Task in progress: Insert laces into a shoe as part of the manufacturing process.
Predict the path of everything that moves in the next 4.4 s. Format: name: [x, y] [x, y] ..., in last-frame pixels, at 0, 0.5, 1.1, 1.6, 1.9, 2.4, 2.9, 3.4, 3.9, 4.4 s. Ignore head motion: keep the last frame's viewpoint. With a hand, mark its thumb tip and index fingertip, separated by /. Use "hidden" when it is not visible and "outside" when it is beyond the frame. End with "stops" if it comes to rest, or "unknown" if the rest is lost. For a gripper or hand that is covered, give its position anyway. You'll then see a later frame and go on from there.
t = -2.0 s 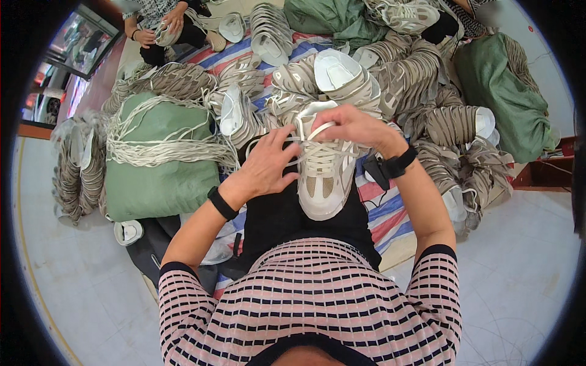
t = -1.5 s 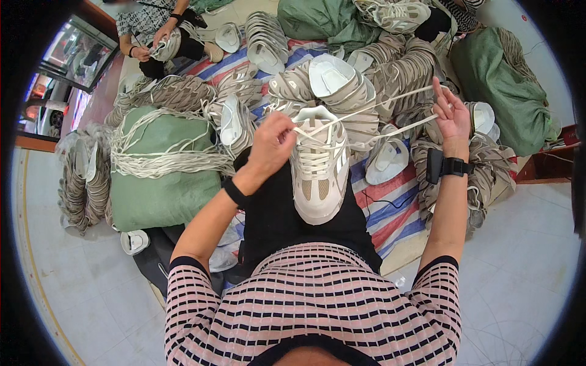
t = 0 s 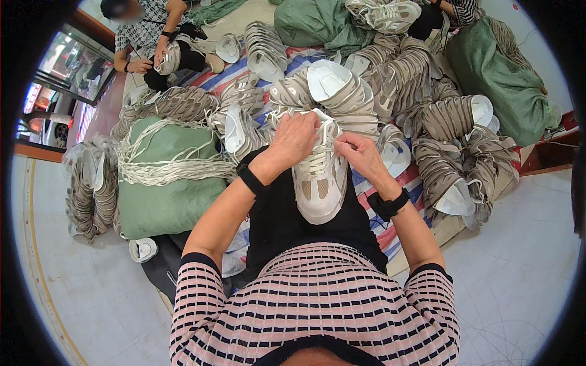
white shoelace: [320, 154] [301, 151] [320, 161] [317, 153] [317, 149] [281, 122] [280, 126] [338, 145] [324, 152] [315, 154]
left hand: [314, 136]/[314, 126] [198, 147]/[200, 143] [324, 142]/[327, 137] [274, 108]/[271, 104] [175, 114]/[173, 115] [165, 88]/[177, 78] [172, 116]/[174, 123] [246, 143]/[253, 143] [296, 145]/[294, 145] [296, 144]/[292, 146]
right hand: [338, 145]/[337, 148] [336, 144]/[339, 152] [334, 145]/[339, 153] [338, 142]/[333, 129] [342, 139]/[334, 128] [301, 140]/[314, 135] [302, 146]/[304, 143] [432, 120]/[421, 113] [331, 113]/[324, 114] [315, 142]/[309, 137]

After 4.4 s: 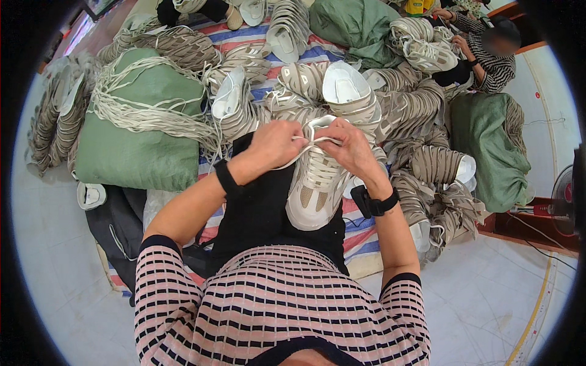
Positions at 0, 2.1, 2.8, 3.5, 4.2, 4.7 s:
white shoelace: [316, 156] [315, 151] [323, 155] [332, 153] [321, 155] [326, 161]
left hand: [302, 139]/[296, 139] [214, 125]/[200, 115] [331, 140]/[336, 134] [333, 153]/[336, 148] [268, 137]/[277, 109] [314, 146]/[323, 137]
right hand: [324, 146]/[319, 138] [363, 150]/[351, 150] [350, 152]/[343, 161] [344, 155]/[346, 140] [351, 166]/[350, 148] [345, 162]/[347, 155]

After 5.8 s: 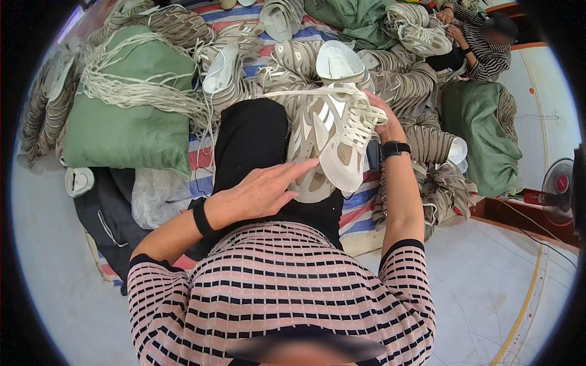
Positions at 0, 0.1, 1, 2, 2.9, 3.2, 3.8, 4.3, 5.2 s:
beige sneaker upper with laces: [348, 137] [347, 132] [425, 131] [392, 123] [356, 126] hidden hidden hidden hidden
white shoelace: [359, 122] [362, 117] [447, 124] [411, 123] [376, 121] hidden hidden hidden hidden
unlaced beige sneaker upper: [308, 160] [308, 160] [297, 119] [217, 119] [221, 88] [313, 130] [320, 143] [314, 135] [308, 146]
left hand: [294, 190]/[312, 159] [294, 193]/[312, 164] [282, 85]/[286, 68] [192, 94]/[205, 75] [191, 77]/[199, 59] [297, 100]/[285, 70] [300, 137]/[303, 111] [289, 178]/[287, 178] [322, 154]/[299, 90]
right hand: [359, 96]/[349, 90] [367, 99]/[357, 92] [438, 133]/[432, 126] [417, 102]/[412, 91] [389, 87]/[382, 77] [334, 89]/[321, 83] [347, 82]/[334, 77] [328, 75]/[319, 72] [318, 89]/[309, 83]

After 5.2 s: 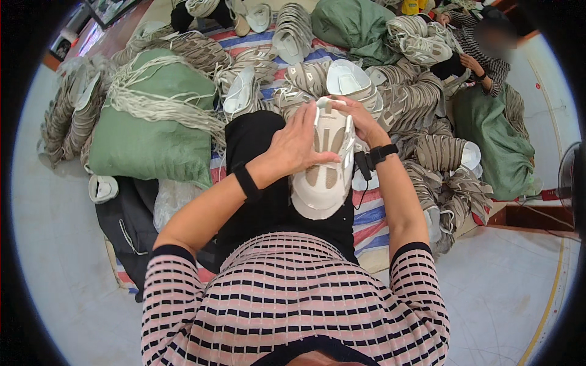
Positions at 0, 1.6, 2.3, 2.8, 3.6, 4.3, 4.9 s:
white shoelace: hidden [157, 125] [287, 120] [255, 148] [386, 155] [345, 144] [353, 150]
left hand: [337, 161]/[313, 104] [140, 130]/[142, 130] [229, 69]/[238, 60] [116, 121]/[119, 114] [230, 110]/[239, 107] [145, 117]/[149, 113] [206, 113]/[208, 111]
right hand: [331, 103]/[323, 99] [339, 110]/[332, 104] [352, 151]/[343, 160] [424, 186]/[413, 197] [512, 194]/[510, 195] [465, 182]/[461, 182] [467, 184]/[469, 183]

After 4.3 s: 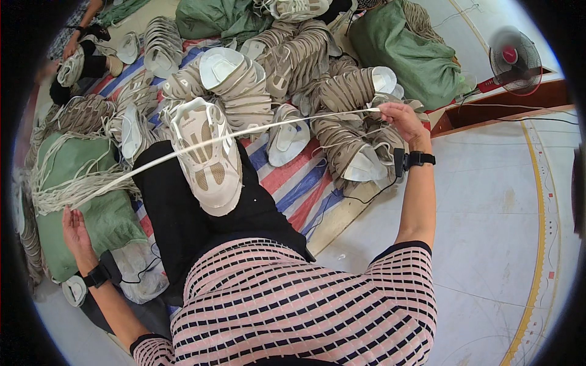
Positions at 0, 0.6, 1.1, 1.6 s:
white shoelace: [229, 136] [256, 131] [196, 141] [214, 155]
left hand: [66, 211]/[67, 204] [99, 182]/[101, 178] [192, 140]/[190, 139] [202, 152]/[185, 140]
right hand: [383, 108]/[378, 109] [388, 108]/[390, 106] [202, 142]/[197, 140] [220, 154]/[222, 150]

